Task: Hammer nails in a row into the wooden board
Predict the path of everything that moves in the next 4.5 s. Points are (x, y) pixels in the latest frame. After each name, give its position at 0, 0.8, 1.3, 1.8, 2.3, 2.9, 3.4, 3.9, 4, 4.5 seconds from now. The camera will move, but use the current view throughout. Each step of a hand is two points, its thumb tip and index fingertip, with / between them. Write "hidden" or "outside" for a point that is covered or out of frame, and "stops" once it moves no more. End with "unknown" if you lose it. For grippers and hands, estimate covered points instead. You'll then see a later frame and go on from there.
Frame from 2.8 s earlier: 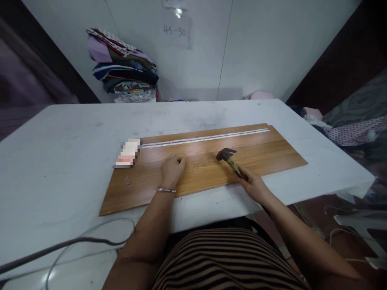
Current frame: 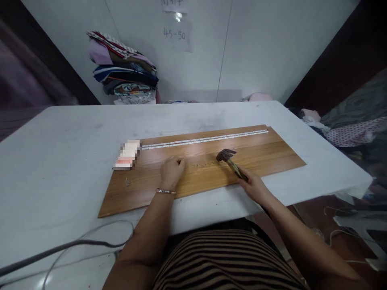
left hand: (182, 160)/(182, 164) (182, 160)/(182, 165) (172, 157)/(173, 162) (153, 177)/(153, 184) (160, 179)/(161, 181) stops

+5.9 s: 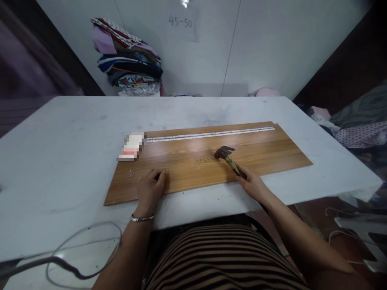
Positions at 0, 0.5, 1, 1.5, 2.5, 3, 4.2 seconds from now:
claw hammer with yellow and black handle: (230, 162) (231, 161) (226, 163) (226, 163) (242, 166) (254, 168) (257, 166)
left hand: (164, 172)/(165, 174) (164, 172)/(165, 174) (164, 172)/(165, 174) (163, 172)/(165, 173) (85, 173)/(88, 172) (136, 174)/(135, 177) (126, 175)/(127, 176)
right hand: (238, 177)/(231, 162) (238, 176)/(231, 162) (235, 178)/(227, 163) (234, 178)/(227, 163) (241, 174)/(240, 164) (249, 169)/(250, 167) (252, 164)/(253, 166)

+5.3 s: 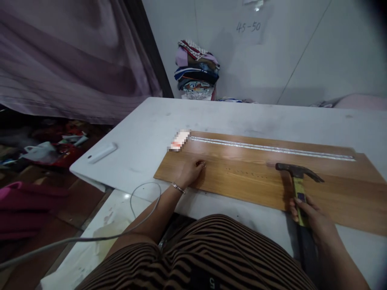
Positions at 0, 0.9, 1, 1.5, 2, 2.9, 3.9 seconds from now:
claw hammer with yellow and black handle: (301, 201) (300, 201) (300, 200) (300, 200) (300, 200) (300, 200) (293, 199)
left hand: (204, 164)/(206, 164) (202, 161)/(205, 160) (204, 161)/(208, 160) (204, 161)/(209, 159) (210, 163)/(214, 157) (256, 172)/(262, 161) (256, 174)/(259, 173)
right hand: (293, 198)/(293, 200) (293, 196)/(295, 201) (293, 196)/(294, 200) (293, 196)/(294, 201) (293, 194)/(295, 200) (293, 194)/(294, 199) (287, 202)/(289, 188)

